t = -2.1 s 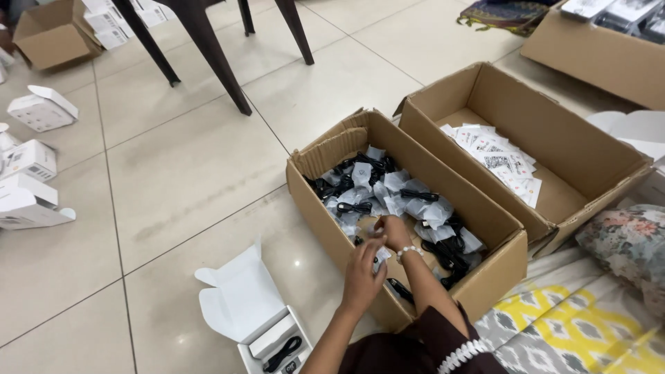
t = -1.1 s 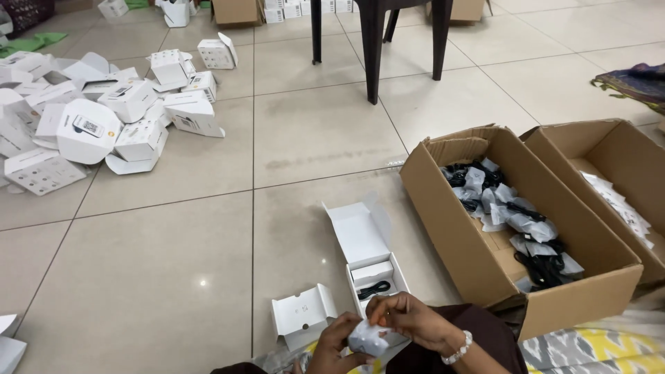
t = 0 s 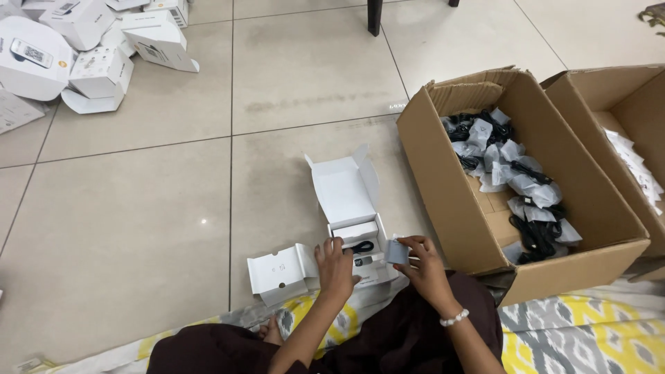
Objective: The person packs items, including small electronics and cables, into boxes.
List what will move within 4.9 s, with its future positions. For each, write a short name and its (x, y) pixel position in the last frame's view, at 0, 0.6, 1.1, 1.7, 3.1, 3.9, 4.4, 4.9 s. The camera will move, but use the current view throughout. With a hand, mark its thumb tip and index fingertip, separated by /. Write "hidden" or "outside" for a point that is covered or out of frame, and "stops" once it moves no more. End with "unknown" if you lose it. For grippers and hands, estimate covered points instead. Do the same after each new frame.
white product box with QR code lid: (354, 235) (354, 235) (354, 235) (354, 235) (354, 235) (352, 223) (356, 231) (362, 255)
white cardboard insert: (281, 273) (281, 273) (281, 273) (281, 273) (360, 246) (353, 236) (355, 246) hidden
plastic-wrapped power adapter: (397, 251) (355, 245) (353, 244) hidden hidden hidden hidden hidden
left hand: (362, 268)/(355, 254) (344, 252)/(345, 251) (342, 252)/(343, 251) (313, 267)/(302, 222) (339, 266)/(333, 222) (344, 256)/(330, 203) (326, 187)/(316, 194) (338, 256)/(335, 242)
right hand: (395, 266)/(399, 240) (364, 258)/(358, 237) (365, 253)/(359, 236) (331, 259)/(325, 227) (387, 261)/(383, 216) (366, 254)/(378, 202) (382, 170)/(382, 176) (390, 254)/(391, 220)

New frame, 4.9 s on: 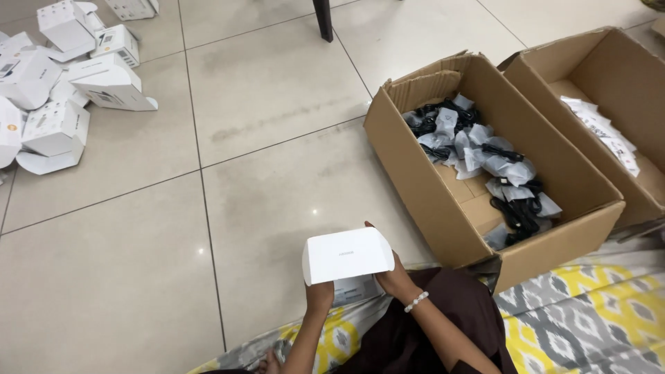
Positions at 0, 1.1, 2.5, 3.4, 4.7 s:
white product box with QR code lid: (348, 265) (349, 274) (338, 272) (338, 278) (380, 276)
left hand: (326, 269)/(322, 255) (335, 311)/(308, 261) (307, 269)/(306, 257) (308, 266)/(307, 255) (367, 306)/(340, 259)
right hand: (374, 259)/(369, 225) (375, 303)/(364, 259) (368, 263)/(361, 241) (358, 275)/(363, 247) (425, 300)/(427, 249)

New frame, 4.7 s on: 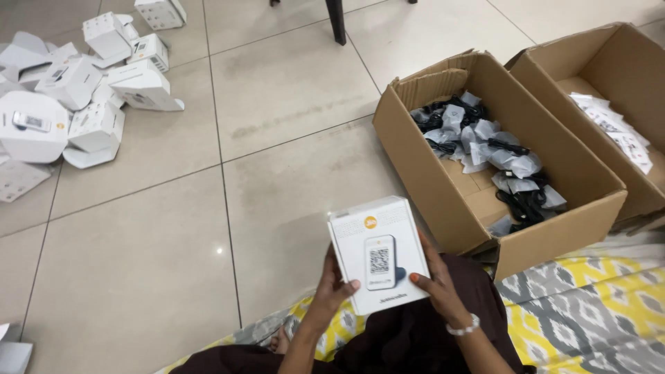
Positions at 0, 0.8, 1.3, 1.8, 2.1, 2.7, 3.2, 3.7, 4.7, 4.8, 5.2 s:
white product box with QR code lid: (378, 256) (589, 311) (581, 289) stops
white product box with QR code lid: hidden hidden (319, 188) (340, 209) (336, 231) (340, 242) (352, 255) (332, 231) (326, 227) (326, 229) (318, 219)
white cardboard insert: hidden hidden hidden hidden hidden hidden hidden (334, 238) (280, 262) (278, 275) (275, 283)
left hand: (363, 280)/(341, 241) (513, 308)/(523, 291) (303, 214)/(296, 201) (330, 228)/(314, 223) (321, 247)/(311, 245) (323, 258)/(313, 256) (322, 261)/(311, 254) (325, 262)/(304, 251) (288, 281)/(263, 245) (301, 278)/(275, 243) (341, 244)/(337, 226)
right hand: (418, 275)/(422, 230) (612, 285)/(629, 269) (342, 192)/(345, 174) (352, 221)/(364, 198) (354, 246)/(371, 225) (360, 255)/(383, 256) (375, 257)/(404, 239) (350, 205)/(349, 187) (353, 248)/(349, 247) (350, 247)/(351, 250) (349, 231)/(344, 218)

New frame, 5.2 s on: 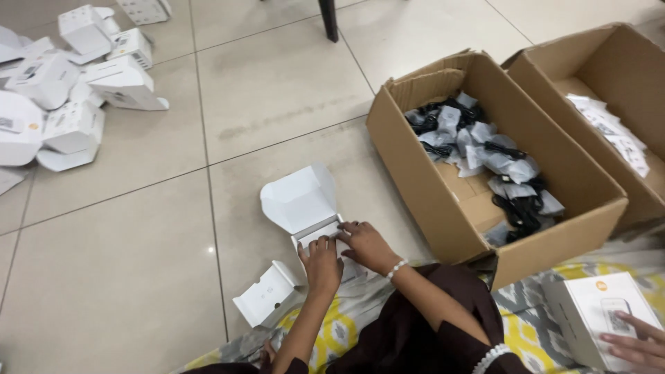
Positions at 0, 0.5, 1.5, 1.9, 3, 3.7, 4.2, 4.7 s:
coiled black cable: hidden hidden (474, 192) (406, 213) (334, 253) stops
plastic-wrapped power adapter: hidden hidden hidden hidden hidden (515, 160) (436, 211) (365, 278)
left hand: (340, 261)/(336, 241) (484, 223)/(484, 207) (511, 277)/(495, 246) (400, 226)/(383, 202) (489, 190)/(491, 182) (496, 188)/(491, 153) (419, 208)/(426, 202) (363, 292)/(359, 261)
right hand: (348, 249)/(343, 235) (539, 192)/(541, 185) (478, 193)/(481, 187) (431, 212)/(427, 203) (533, 175)/(530, 172) (532, 162)/(528, 152) (453, 219)/(438, 179) (371, 258)/(369, 258)

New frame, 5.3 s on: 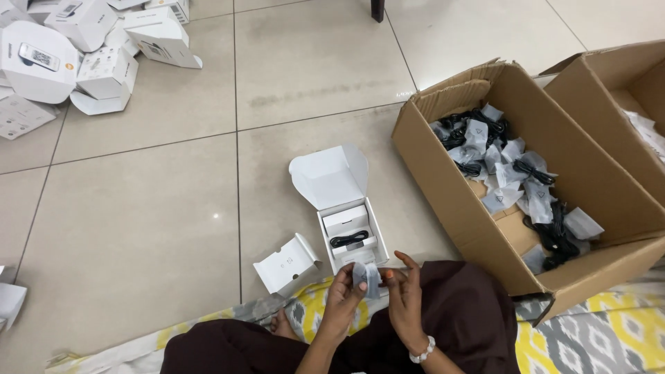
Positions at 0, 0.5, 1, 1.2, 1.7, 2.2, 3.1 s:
white cardboard insert: (287, 266) (287, 266) (287, 266) (287, 266) (287, 266) (287, 266) (349, 229)
plastic-wrapped power adapter: (367, 278) (356, 248) (349, 234) (346, 230) (345, 229) (344, 228) hidden
left hand: (365, 282)/(362, 265) (348, 250)/(341, 238) (333, 242)/(335, 241) (331, 242)/(333, 240) (331, 242)/(332, 239) (328, 263)/(309, 222) (328, 251)/(314, 209)
right hand: (384, 276)/(394, 255) (360, 263)/(358, 236) (358, 245)/(349, 227) (354, 241)/(347, 222) (351, 236)/(346, 220) (342, 243)/(333, 208) (376, 244)/(364, 196)

